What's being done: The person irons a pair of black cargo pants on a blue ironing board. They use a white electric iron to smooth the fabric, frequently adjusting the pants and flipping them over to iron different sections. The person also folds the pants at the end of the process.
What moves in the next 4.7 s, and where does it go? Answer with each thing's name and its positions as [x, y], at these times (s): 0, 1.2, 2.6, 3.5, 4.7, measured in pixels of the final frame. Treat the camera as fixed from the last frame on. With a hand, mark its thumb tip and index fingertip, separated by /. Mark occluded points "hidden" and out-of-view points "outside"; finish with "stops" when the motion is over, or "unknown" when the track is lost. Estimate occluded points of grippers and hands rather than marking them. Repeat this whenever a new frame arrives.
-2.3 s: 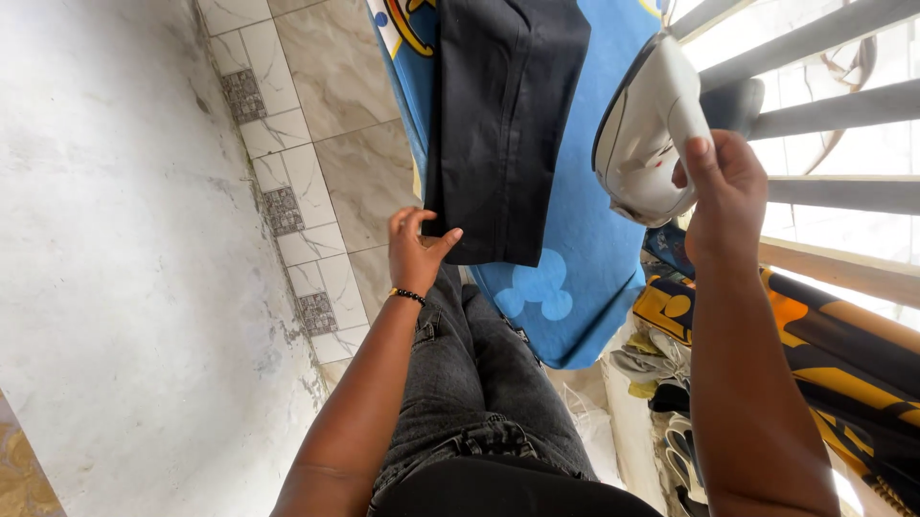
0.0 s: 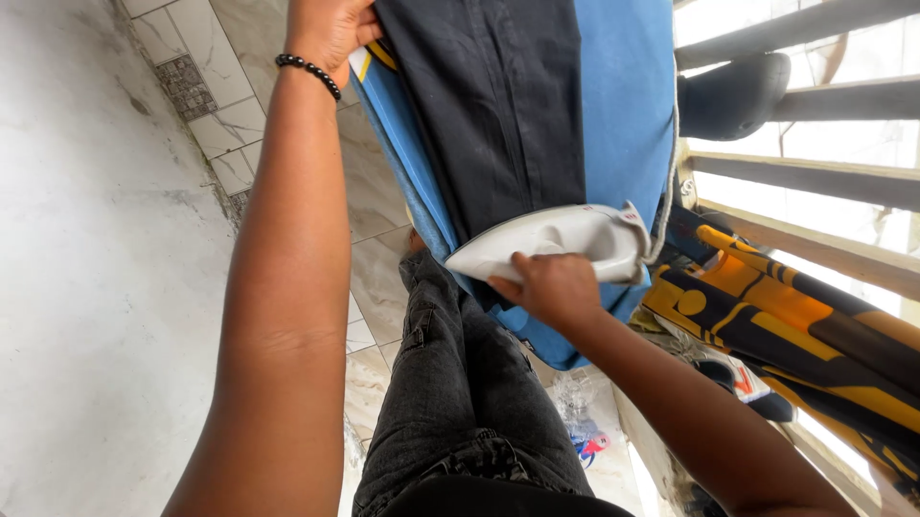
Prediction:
white electric iron: [553, 247] [590, 203] [566, 224] [525, 186] [521, 146]
black cargo pants: [489, 93] [472, 89] hidden [438, 21] outside
right hand: [497, 283]/[532, 274] [544, 213]/[573, 198] [514, 249]/[545, 238] [495, 153]/[528, 161] [468, 135]/[505, 139]

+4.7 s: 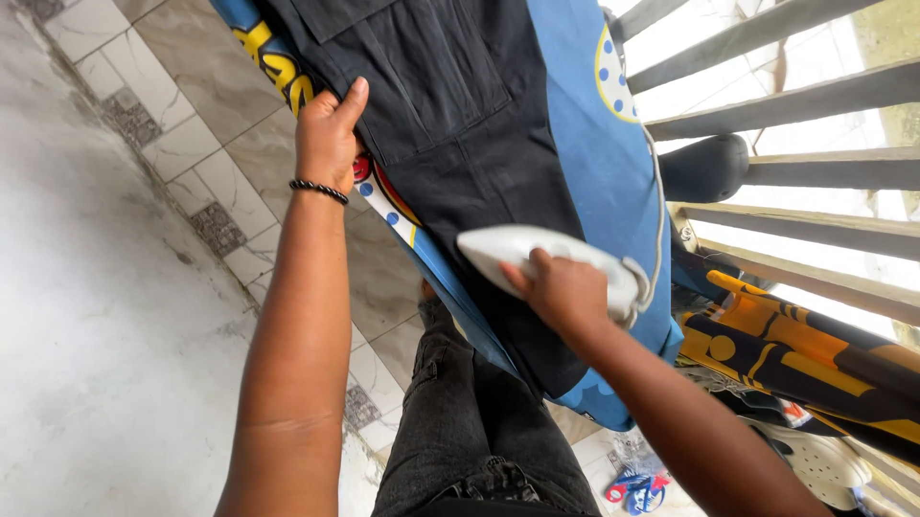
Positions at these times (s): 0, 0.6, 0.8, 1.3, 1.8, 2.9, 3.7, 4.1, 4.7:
white electric iron: [553, 269] [538, 247] [548, 285] [618, 294] [529, 290] [568, 274] [563, 182] [526, 172] [442, 131]
black cargo pants: [438, 101] [441, 103] [444, 108] [429, 164] [448, 150] [415, 156] [417, 161] [417, 161] [441, 19]
left hand: [361, 78]/[372, 90] [353, 69]/[360, 83] [350, 64]/[358, 77] [493, 319]/[477, 317] [549, 405]/[546, 422] [441, 233]/[419, 238] [449, 343]/[444, 339] outside outside
right hand: [503, 266]/[536, 259] [492, 254]/[525, 252] [502, 313]/[531, 302] [598, 303]/[618, 285] [504, 267]/[530, 253] [550, 239]/[575, 239] [540, 182]/[565, 139] [480, 137]/[518, 125] [412, 97]/[451, 95]

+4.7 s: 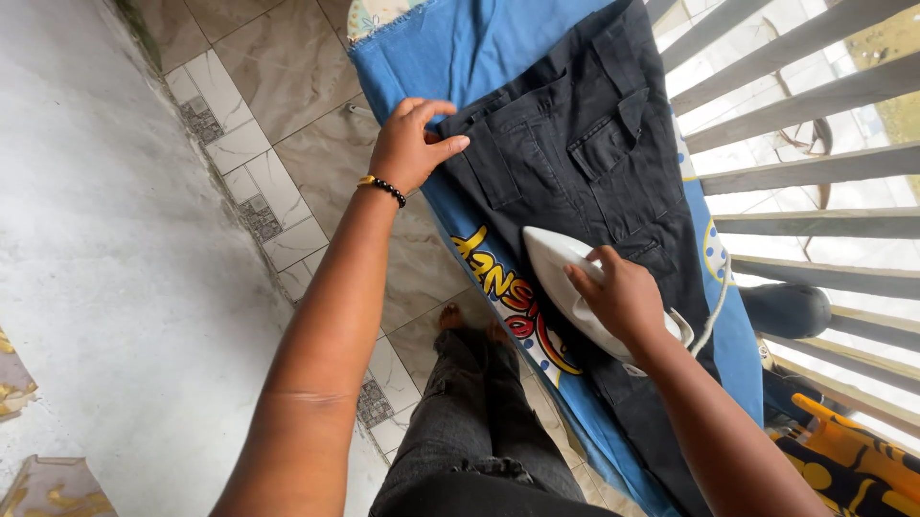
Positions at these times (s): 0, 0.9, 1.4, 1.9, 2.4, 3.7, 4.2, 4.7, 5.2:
white electric iron: [592, 294] [553, 293] [579, 314] [562, 303] [534, 278] [587, 232] [621, 255] [647, 237] [624, 160]
black cargo pants: [618, 237] [599, 237] [605, 263] [612, 268] [607, 256] [608, 229] [651, 238] [649, 234] [633, 226]
left hand: [464, 139]/[449, 107] [487, 122]/[472, 104] [455, 191]/[458, 168] [429, 159]/[431, 141] [464, 160]/[454, 123] [516, 82]/[500, 66] [547, 74]/[536, 66] [597, 31]/[585, 9] [574, 49]/[572, 17]
right hand: [572, 270]/[598, 263] [535, 291]/[565, 302] [567, 298]/[589, 309] [541, 283]/[566, 295] [506, 266]/[538, 276] [582, 193]/[596, 226] [627, 212]/[633, 250] [648, 206]/[650, 240] [625, 110]/[636, 151]

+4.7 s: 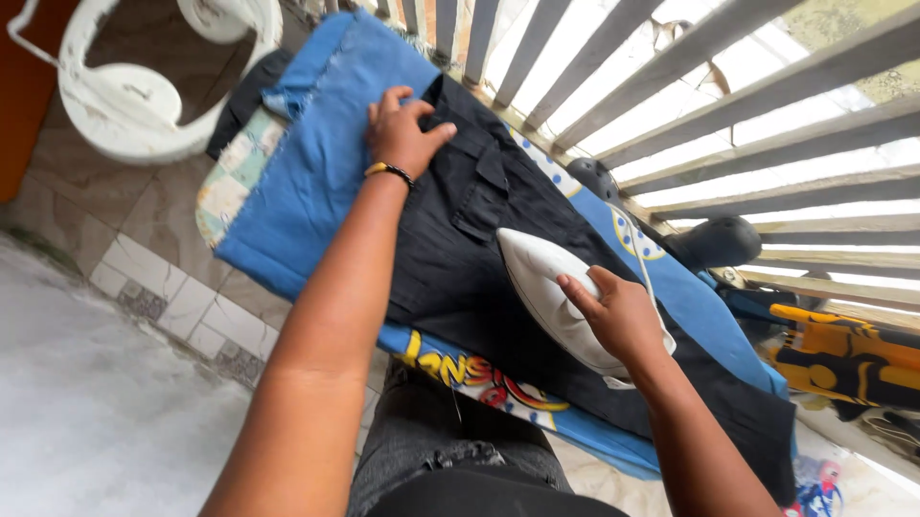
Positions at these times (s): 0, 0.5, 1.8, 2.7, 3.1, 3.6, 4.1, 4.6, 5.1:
white electric iron: [575, 302] [525, 233] [594, 323] [549, 340] [544, 337] [492, 367] [548, 277] [552, 219] [564, 206]
black cargo pants: [582, 287] [554, 298] stops
left hand: [451, 127]/[432, 112] [431, 163]/[417, 137] [395, 168]/[381, 164] [369, 241]/[349, 238] [350, 242]/[335, 233] [327, 240]/[322, 240] [425, 188]/[391, 161] [450, 105]/[418, 87] [463, 73]/[449, 62]
right hand: [559, 278]/[583, 297] [502, 193]/[535, 216] [583, 296]/[607, 309] [530, 319]/[559, 330] [523, 329]/[555, 338] [463, 370]/[493, 360] [535, 243]/[559, 257] [544, 173]/[562, 212] [559, 163]/[576, 198]

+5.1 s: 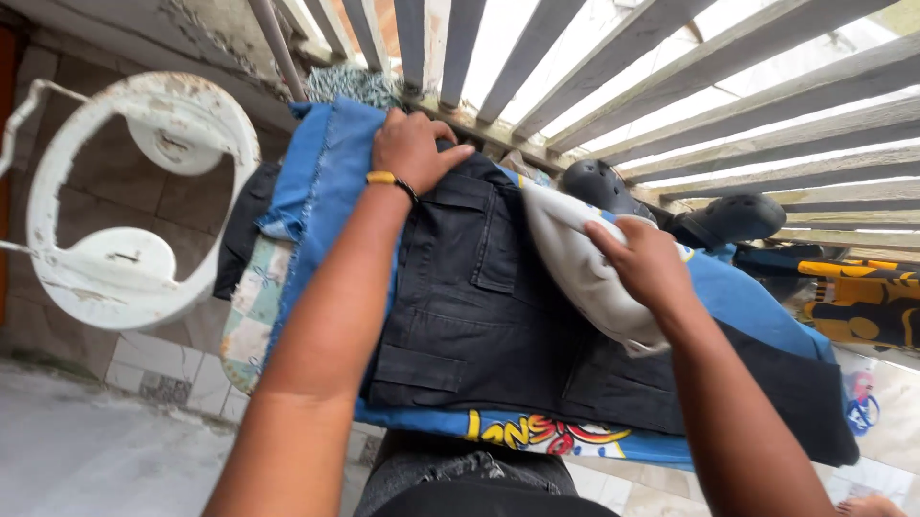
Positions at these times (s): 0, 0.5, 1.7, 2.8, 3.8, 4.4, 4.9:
white electric iron: [598, 264] [577, 244] [544, 355] [574, 346] [574, 282] [542, 304] [559, 282]
left hand: [461, 145]/[444, 134] [463, 145]/[445, 142] [402, 397]/[384, 386] [404, 276]/[378, 268] [430, 238]/[408, 242] [431, 233]/[421, 241] [430, 232]/[417, 239]
right hand: [585, 224]/[607, 249] [558, 206]/[586, 222] [517, 335]/[550, 331] [562, 313]/[584, 316] [563, 239]/[586, 255] [507, 295]/[541, 282] [545, 237]/[572, 250]

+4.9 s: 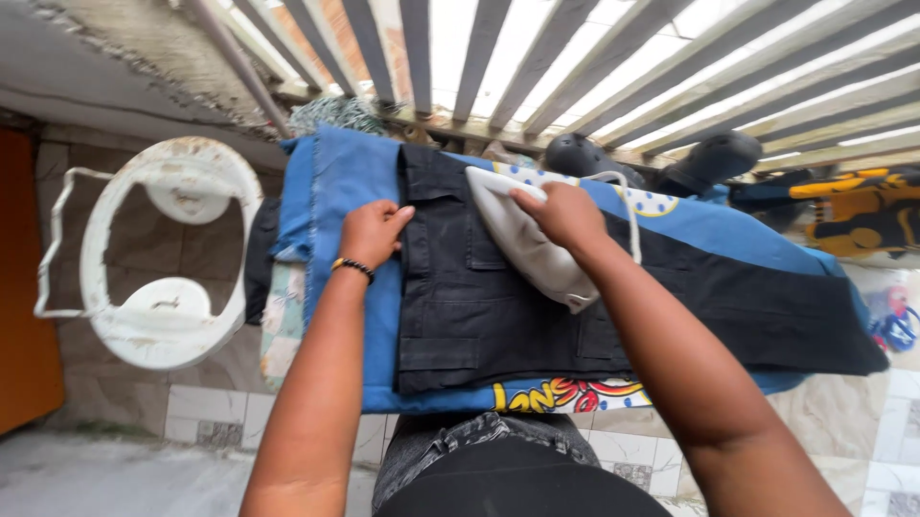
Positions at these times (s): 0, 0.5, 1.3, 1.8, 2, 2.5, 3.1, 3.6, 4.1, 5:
white electric iron: [535, 234] [568, 214] [643, 250] [547, 224] [513, 211] [534, 217] [555, 326] [574, 369] [585, 373] [570, 405]
left hand: [409, 211]/[400, 221] [406, 212]/[396, 224] [420, 154]/[404, 163] [409, 156]/[400, 169] [408, 159]/[400, 172] [405, 159]/[400, 176] [360, 399]/[368, 396] [424, 410]/[407, 385] [439, 391]/[427, 395] [382, 371]/[365, 366]
right hand: [512, 193]/[543, 204] [538, 180]/[562, 179] [616, 214]/[638, 231] [508, 193]/[532, 197] [489, 186]/[523, 195] [499, 184]/[528, 192] [537, 325]/[564, 299] [562, 412]/[581, 379] [562, 386]/[594, 368] [536, 430]/[565, 406]

